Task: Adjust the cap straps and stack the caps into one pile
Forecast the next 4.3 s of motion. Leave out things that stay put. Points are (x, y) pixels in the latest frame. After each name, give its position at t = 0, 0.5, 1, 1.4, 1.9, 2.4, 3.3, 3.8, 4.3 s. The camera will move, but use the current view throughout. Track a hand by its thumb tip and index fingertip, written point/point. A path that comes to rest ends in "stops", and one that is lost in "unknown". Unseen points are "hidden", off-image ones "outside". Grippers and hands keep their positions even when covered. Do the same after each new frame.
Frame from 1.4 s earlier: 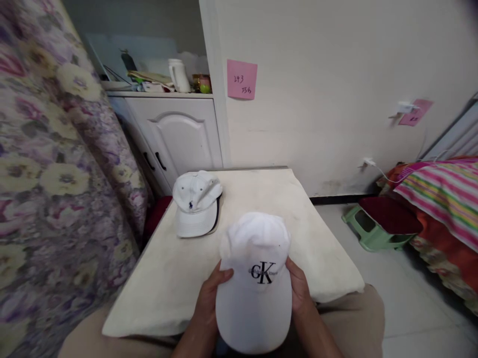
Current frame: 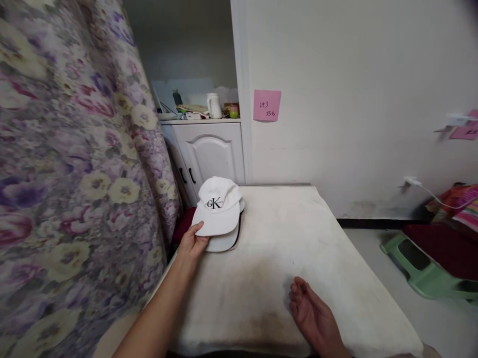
white cap with black CK logo: (217, 206) (219, 216) (219, 217) (220, 217) (219, 218) stops
left hand: (206, 223)/(204, 207) (207, 234)/(206, 221) (208, 237)/(203, 236) (219, 240)/(203, 226) unknown
right hand: (304, 288)/(299, 281) (302, 287)/(298, 280) (302, 287)/(298, 281) (302, 288)/(298, 282) (257, 252)/(258, 253) (235, 234)/(239, 239) (239, 233)/(243, 228) (233, 235)/(238, 220) (243, 215)/(244, 213)

